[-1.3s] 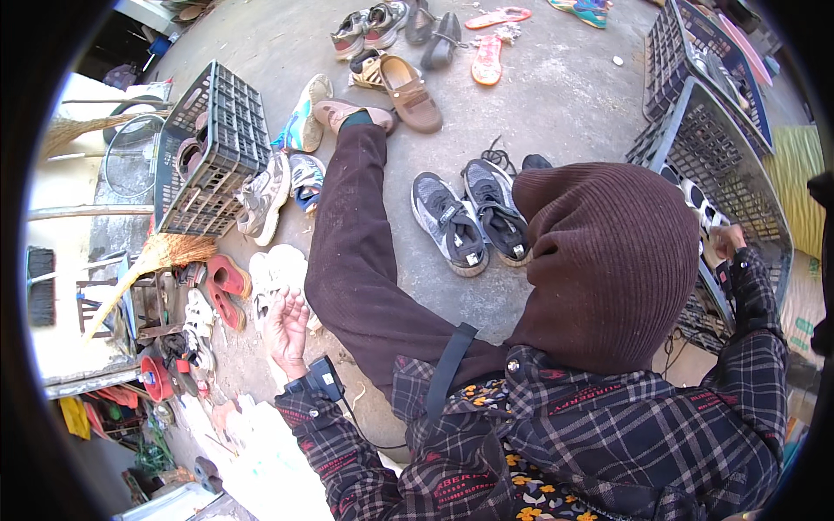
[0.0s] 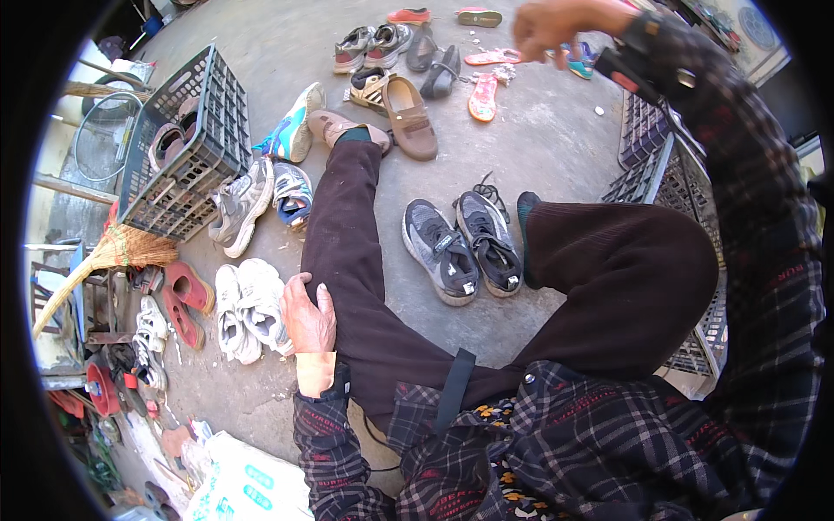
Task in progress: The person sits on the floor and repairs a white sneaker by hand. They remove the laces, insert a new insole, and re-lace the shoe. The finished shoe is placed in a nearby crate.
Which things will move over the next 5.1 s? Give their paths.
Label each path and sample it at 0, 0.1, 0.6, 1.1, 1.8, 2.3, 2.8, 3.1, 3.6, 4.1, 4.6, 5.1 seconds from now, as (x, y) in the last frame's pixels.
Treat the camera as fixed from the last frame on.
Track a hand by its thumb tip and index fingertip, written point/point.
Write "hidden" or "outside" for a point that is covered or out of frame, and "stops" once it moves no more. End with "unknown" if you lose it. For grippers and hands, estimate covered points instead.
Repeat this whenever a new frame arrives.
brown slip-on shoe: (409, 116) (409, 116) (407, 118) (483, 152) (480, 199) stops
left hand: (320, 289)/(307, 277) (317, 289)/(304, 278) (314, 296)/(300, 283) (308, 294)/(297, 283) (311, 284)/(299, 275) (315, 279)/(300, 271) (313, 278)/(302, 272) (326, 270)/(310, 266) (331, 268)/(314, 263) (332, 268)/(316, 262) stops
right hand: (522, 59)/(533, 63) (462, 64)/(472, 59) (409, 128)/(405, 108) (487, 146)/(493, 145) (574, 123)/(568, 137) (598, 190)/(585, 213) (623, 202)/(594, 179) (576, 188)/(549, 160) (558, 190)/(528, 156) (548, 203)/(522, 168) stops

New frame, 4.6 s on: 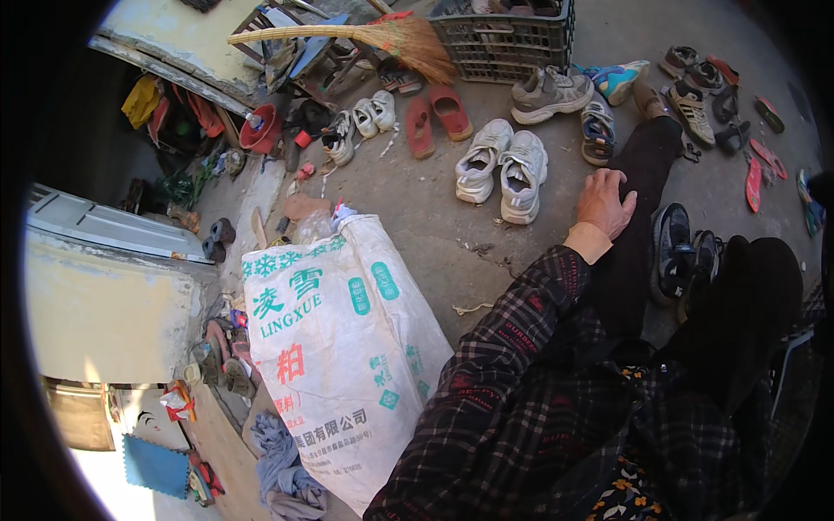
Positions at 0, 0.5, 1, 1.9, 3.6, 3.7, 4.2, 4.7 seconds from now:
pair of chunky white sneakers: (502, 169) (502, 169) (502, 169) (502, 169) (497, 176) (499, 177) (503, 173) (499, 152)
left hand: (631, 195)/(621, 179) (628, 194)/(618, 178) (618, 197)/(608, 179) (609, 194)/(600, 180) (475, 191)/(468, 180) (481, 193)/(473, 186) (492, 187)/(477, 182) (483, 183)/(473, 167)
right hand: (773, 272)/(772, 243) (774, 270)/(771, 243) (759, 254)/(755, 230) (769, 255)/(763, 236) unknown

